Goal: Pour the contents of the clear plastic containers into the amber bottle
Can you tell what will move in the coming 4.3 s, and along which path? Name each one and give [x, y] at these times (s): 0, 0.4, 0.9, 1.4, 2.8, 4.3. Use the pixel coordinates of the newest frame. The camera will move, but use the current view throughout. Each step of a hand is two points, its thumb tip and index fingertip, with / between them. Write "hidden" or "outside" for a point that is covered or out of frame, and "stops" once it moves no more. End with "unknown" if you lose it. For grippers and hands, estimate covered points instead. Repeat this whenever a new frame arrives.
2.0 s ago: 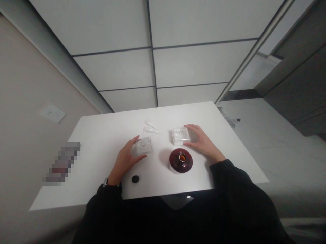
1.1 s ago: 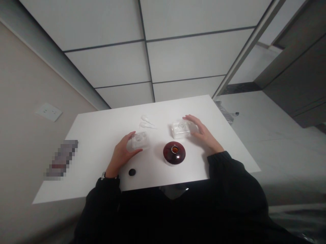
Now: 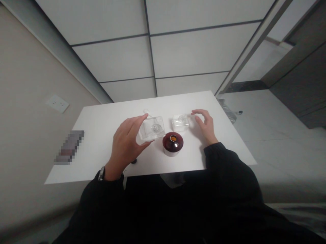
clear square container: [152, 129] [154, 128] [158, 130] [159, 131] [160, 125] [160, 123]
left hand: [153, 136]/[149, 116] [153, 135]/[152, 116] [153, 134]/[159, 117] [157, 132]/[161, 121] [157, 132]/[165, 122] [155, 134]/[170, 123]

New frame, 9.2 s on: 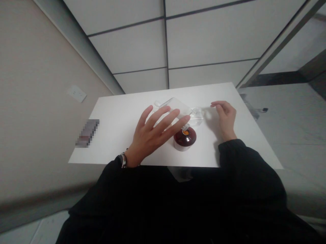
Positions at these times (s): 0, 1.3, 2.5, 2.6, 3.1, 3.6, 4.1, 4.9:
left hand: [169, 125]/[186, 116] [170, 124]/[188, 117] [170, 124]/[186, 118] [169, 124]/[188, 118] [169, 125]/[189, 119] [170, 125]/[189, 120] [171, 126]/[190, 119] [169, 125]/[193, 120]

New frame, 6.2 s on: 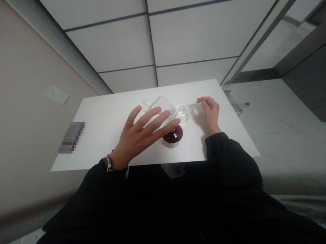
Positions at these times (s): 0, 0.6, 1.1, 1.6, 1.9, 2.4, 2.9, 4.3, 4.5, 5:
left hand: [159, 126]/[178, 120] [156, 127]/[180, 123] [156, 126]/[175, 120] [158, 127]/[177, 122] [157, 124]/[174, 120] [155, 127]/[175, 122] [157, 130]/[178, 123] [156, 125]/[181, 126] [154, 126]/[182, 127] [156, 130]/[184, 128]

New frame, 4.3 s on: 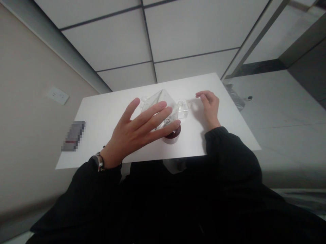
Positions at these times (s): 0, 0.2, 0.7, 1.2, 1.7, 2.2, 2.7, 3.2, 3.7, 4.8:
clear square container: [161, 108] [162, 109] [162, 109] [162, 110] [163, 110] [164, 111] [163, 110] [155, 112] [138, 118] [141, 123]
left hand: [152, 121]/[177, 120] [151, 122]/[178, 121] [153, 126]/[181, 122] [154, 125]/[180, 123] [156, 130]/[179, 124] [161, 127]/[181, 121] [155, 126]/[184, 125] [148, 121]/[167, 112] [139, 125]/[130, 109] [134, 148]/[135, 145]

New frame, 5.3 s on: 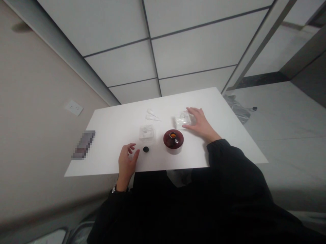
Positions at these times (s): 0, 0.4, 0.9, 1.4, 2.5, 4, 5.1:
clear square container: [183, 121] [183, 123] [182, 130] [163, 135] [155, 135] [152, 135] [155, 133]
right hand: [181, 126]/[184, 109] [183, 131]/[191, 118] [193, 135]/[204, 116] [186, 135]/[192, 116] [187, 131]/[185, 117] stops

